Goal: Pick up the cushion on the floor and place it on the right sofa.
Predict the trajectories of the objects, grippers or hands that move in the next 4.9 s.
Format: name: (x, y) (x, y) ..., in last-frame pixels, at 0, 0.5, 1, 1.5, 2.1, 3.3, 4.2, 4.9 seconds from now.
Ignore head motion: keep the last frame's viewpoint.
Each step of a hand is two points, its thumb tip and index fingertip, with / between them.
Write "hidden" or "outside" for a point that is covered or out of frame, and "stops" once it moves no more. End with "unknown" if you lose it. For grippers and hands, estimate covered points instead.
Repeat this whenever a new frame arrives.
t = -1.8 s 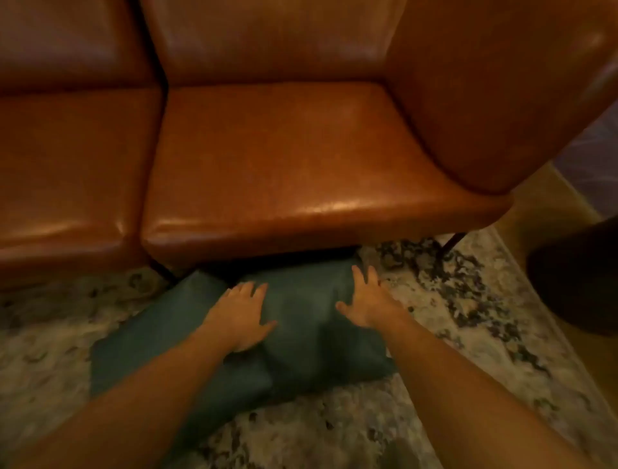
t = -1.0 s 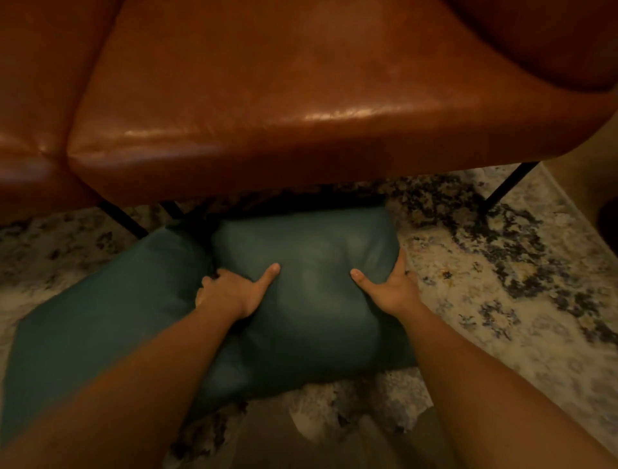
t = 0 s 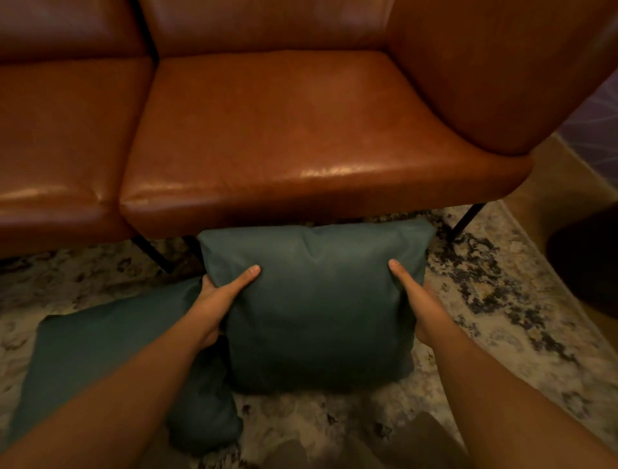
teal square cushion: (319, 305) (303, 184) hidden hidden hidden outside outside outside
left hand: (260, 265)/(232, 261) (169, 115)/(158, 140) unknown
right hand: (385, 256)/(393, 264) (496, 39)/(455, 118) outside unknown

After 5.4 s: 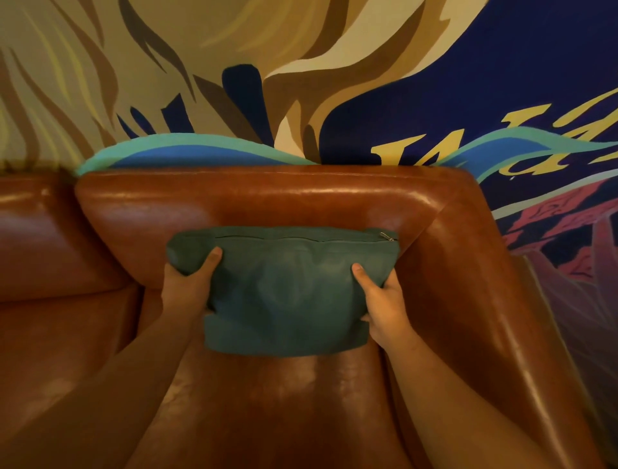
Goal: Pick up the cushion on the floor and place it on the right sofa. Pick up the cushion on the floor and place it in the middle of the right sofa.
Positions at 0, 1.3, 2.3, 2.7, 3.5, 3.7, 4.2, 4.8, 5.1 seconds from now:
teal square cushion: (287, 290) (333, 254) stops
left hand: (221, 248)/(193, 255) outside unknown
right hand: (353, 266)/(367, 255) (193, 458)/(254, 380) unknown

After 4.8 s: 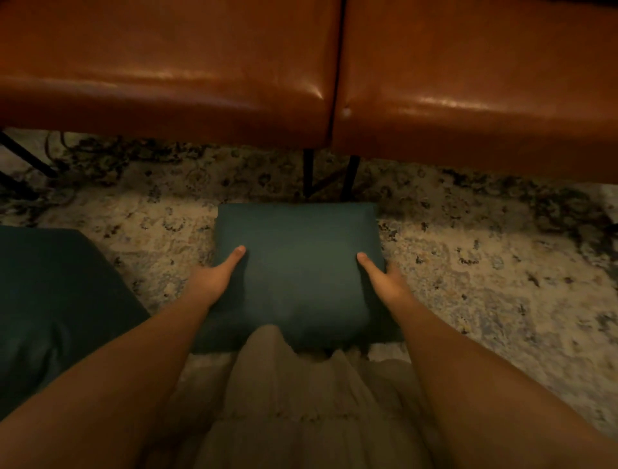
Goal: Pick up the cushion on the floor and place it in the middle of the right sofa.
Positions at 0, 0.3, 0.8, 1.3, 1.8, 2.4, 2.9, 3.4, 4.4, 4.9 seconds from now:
teal square cushion: (299, 276) (294, 240) (300, 214) (287, 169) outside hidden outside outside outside outside
left hand: (243, 244)/(210, 271) (241, 207)/(205, 210) (225, 239)/(219, 174) (85, 3)/(52, 32) unknown
right hand: (360, 248)/(381, 257) (368, 218)/(388, 212) (395, 198)/(400, 190) (479, 41)/(500, 24) unknown

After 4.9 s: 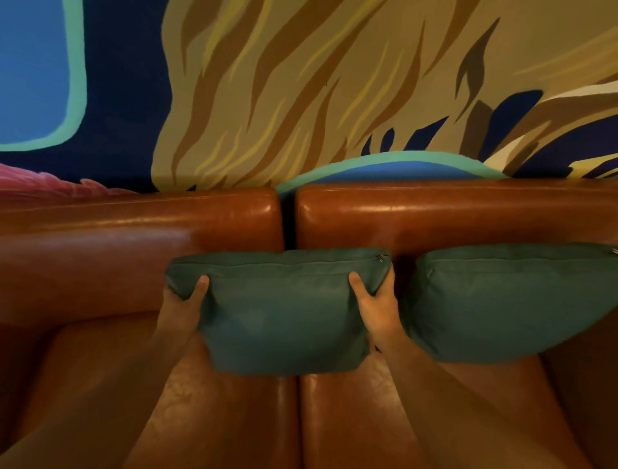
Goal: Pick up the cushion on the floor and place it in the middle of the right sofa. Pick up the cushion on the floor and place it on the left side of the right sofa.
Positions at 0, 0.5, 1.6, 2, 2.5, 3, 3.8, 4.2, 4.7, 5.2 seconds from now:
teal square cushion: (284, 309) (286, 310) (303, 272) stops
left hand: (206, 273)/(191, 271) (206, 278)/(161, 287) (187, 439)/(119, 354) outside unknown
right hand: (349, 271)/(383, 257) (365, 274)/(392, 276) (325, 386)/(361, 307) outside unknown

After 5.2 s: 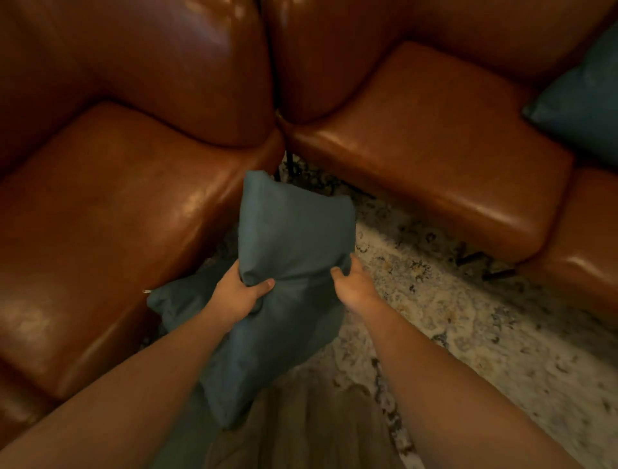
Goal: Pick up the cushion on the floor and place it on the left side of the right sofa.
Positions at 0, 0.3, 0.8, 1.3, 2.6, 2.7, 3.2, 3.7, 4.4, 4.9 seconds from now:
teal square cushion: (285, 285) (286, 252) (284, 169) (297, 136) outside outside outside outside (493, 8) (496, 4)
left hand: (276, 281)/(260, 260) (230, 276)/(226, 241) outside/(74, 122) unknown
right hand: (332, 262)/(350, 250) (407, 214)/(424, 220) outside/(497, 102) outside outside outside outside outside outside outside

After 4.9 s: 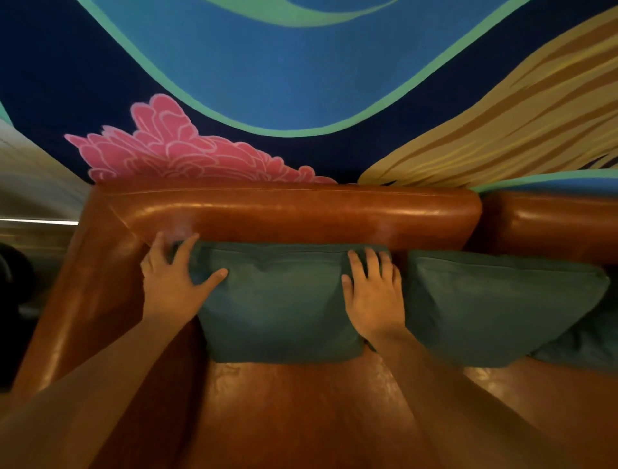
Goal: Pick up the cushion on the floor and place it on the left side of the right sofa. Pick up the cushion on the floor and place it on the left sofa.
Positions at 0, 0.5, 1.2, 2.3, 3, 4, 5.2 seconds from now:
left hand: (227, 269)/(195, 239) (250, 286)/(228, 244) (230, 314)/(203, 259) outside outside unknown
right hand: (347, 275)/(354, 256) (354, 285)/(361, 257) (350, 309)/(359, 262) outside/(478, 393) outside outside outside

